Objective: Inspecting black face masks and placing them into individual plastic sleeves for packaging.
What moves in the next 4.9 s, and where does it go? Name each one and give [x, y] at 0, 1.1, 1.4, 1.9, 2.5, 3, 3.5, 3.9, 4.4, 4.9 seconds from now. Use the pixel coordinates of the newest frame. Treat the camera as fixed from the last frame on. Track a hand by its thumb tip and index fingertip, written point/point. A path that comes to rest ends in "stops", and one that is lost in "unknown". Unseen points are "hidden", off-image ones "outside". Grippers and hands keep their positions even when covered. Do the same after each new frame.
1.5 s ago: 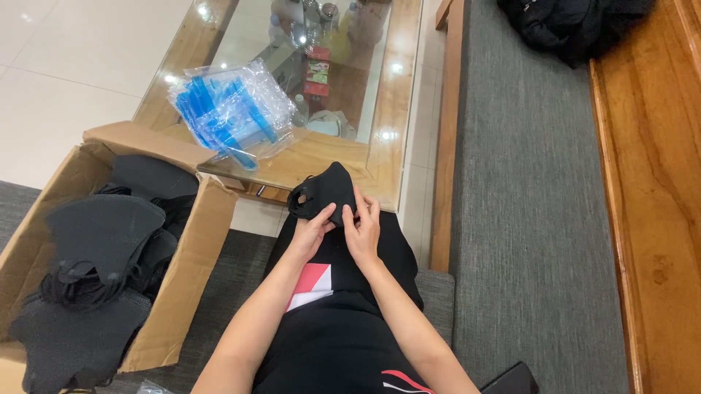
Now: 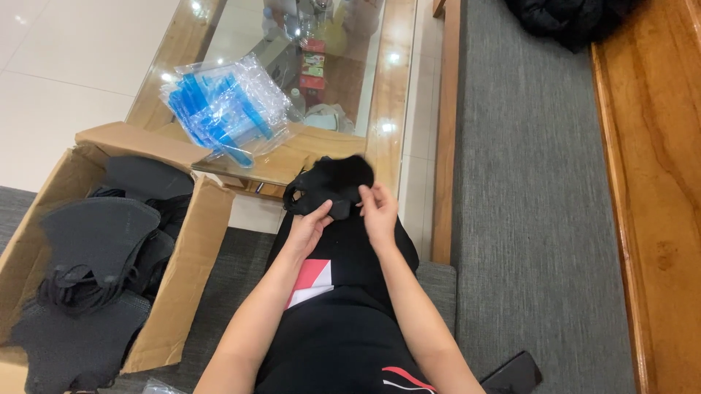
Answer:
black face mask: [346, 177] [375, 169] [374, 170] [377, 172] [377, 172] [377, 172] [377, 172] hidden hidden hidden
black face mask: hidden [325, 187] [324, 187] [324, 185] [319, 188] [316, 188] [317, 190] [374, 164] stops
right hand: [360, 187]/[360, 186] [380, 190]/[389, 178] [379, 190]/[388, 178] [335, 199]/[350, 177] [339, 191]/[343, 166] [338, 196]/[341, 195] [344, 196]/[342, 192] [382, 181]/[384, 178] [386, 184]/[400, 175] [379, 187]/[386, 175]

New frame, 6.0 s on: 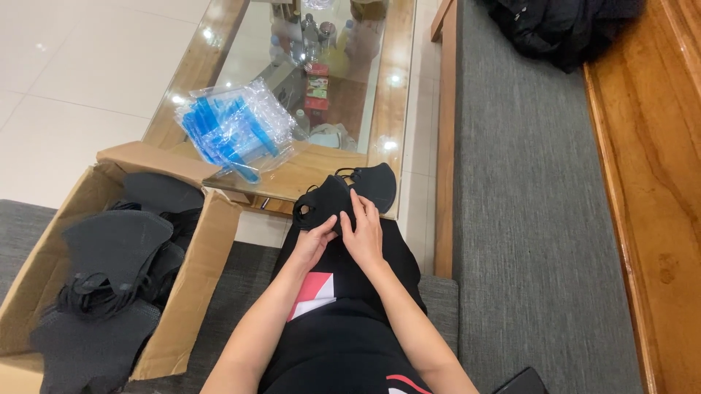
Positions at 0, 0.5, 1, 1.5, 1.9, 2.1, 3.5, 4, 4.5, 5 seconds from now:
black face mask: [329, 201] [323, 203] [326, 201] [321, 203] [319, 206] [368, 183] [374, 184] stops
right hand: [343, 213]/[353, 189] [342, 214]/[346, 209] [342, 209]/[346, 190] [338, 214]/[347, 212] [347, 211]/[344, 207] [367, 197]/[370, 192] [383, 200]/[392, 187] [346, 214]/[355, 192] [344, 215]/[348, 190] [345, 210]/[346, 206]

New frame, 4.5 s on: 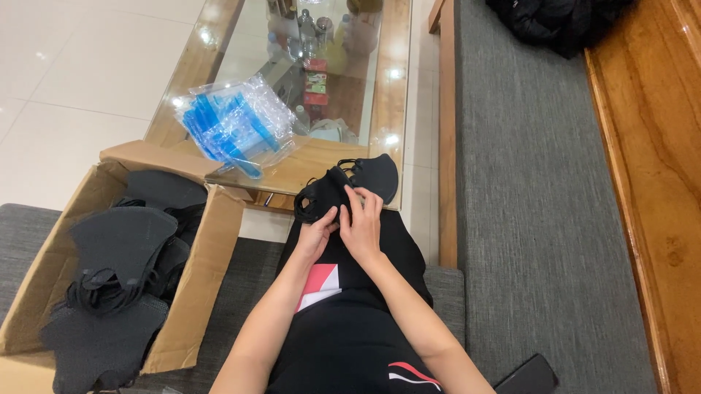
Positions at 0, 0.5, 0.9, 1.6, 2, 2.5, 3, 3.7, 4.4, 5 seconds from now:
black face mask: [324, 196] [321, 194] [376, 170] [377, 175] [379, 175] [379, 175] [379, 175] [379, 175] hidden hidden
black face mask: hidden hidden [328, 191] [329, 194] [330, 193] [331, 192] [325, 193] [321, 197] [377, 173] [379, 173]
right hand: [345, 206]/[349, 181] [346, 201]/[347, 197] [387, 185]/[387, 183] [386, 190]/[399, 179] [380, 189]/[383, 181] [344, 205]/[352, 185] [343, 205]/[347, 181] [345, 203]/[346, 200] [389, 187]/[395, 184] [389, 187]/[397, 180]

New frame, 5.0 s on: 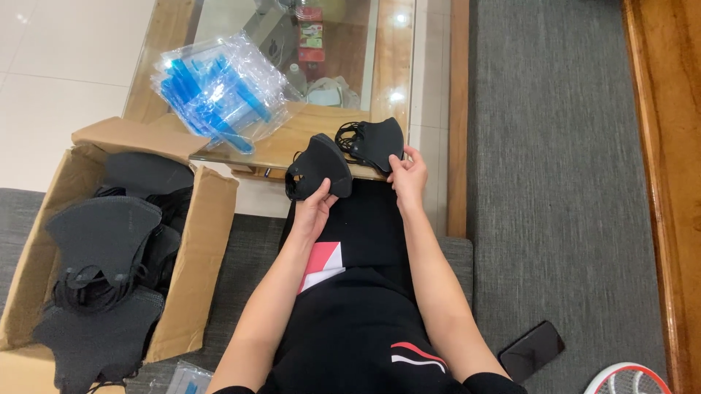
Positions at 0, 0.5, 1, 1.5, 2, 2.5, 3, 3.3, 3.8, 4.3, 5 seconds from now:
black face mask: [323, 166] [324, 173] [327, 175] [319, 180] [316, 178] [336, 159] [380, 143] [379, 144] stops
right hand: [392, 157]/[401, 149] [385, 159]/[403, 145] [340, 180]/[351, 152] [344, 183]/[350, 154] [338, 184]/[339, 174] [360, 160]/[361, 155] [389, 158]/[395, 153] [388, 160]/[404, 148] [356, 162]/[359, 139] [347, 173]/[349, 152] [337, 175]/[338, 149]

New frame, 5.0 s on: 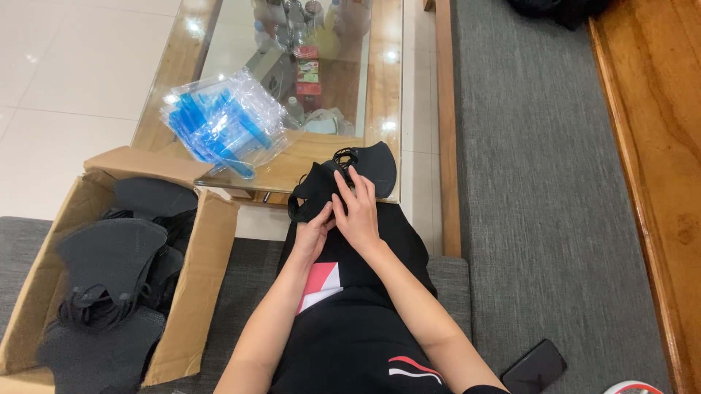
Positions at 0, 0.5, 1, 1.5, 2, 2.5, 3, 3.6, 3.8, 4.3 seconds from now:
black face mask: [317, 190] [315, 191] [357, 161] [375, 164] stops
right hand: [336, 194]/[337, 169] [337, 202]/[335, 196] [371, 179]/[374, 175] [386, 178]/[394, 174] [383, 181]/[392, 172] [343, 192]/[358, 172] [347, 196]/[352, 173] [342, 197]/[341, 190] [340, 200]/[340, 193] [352, 190]/[353, 185]

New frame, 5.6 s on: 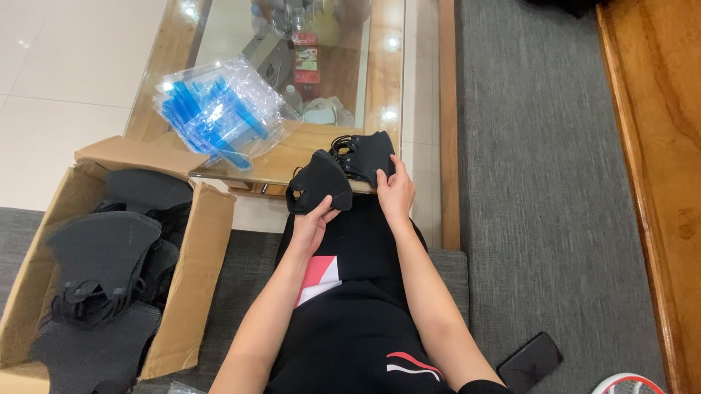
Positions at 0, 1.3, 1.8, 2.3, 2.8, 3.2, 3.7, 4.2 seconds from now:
black face mask: [324, 182] [325, 191] [324, 187] [322, 186] [318, 186] [319, 190] [371, 157] [370, 156]
left hand: [331, 194]/[324, 179] [344, 201]/[333, 184] [337, 196]/[328, 182] stops
right hand: [381, 173]/[392, 160] [346, 182]/[345, 168] [344, 192]/[348, 171] [343, 193]/[345, 170] [340, 196]/[344, 194] [347, 189]/[345, 186] [385, 173]/[388, 171] [381, 175]/[392, 164]

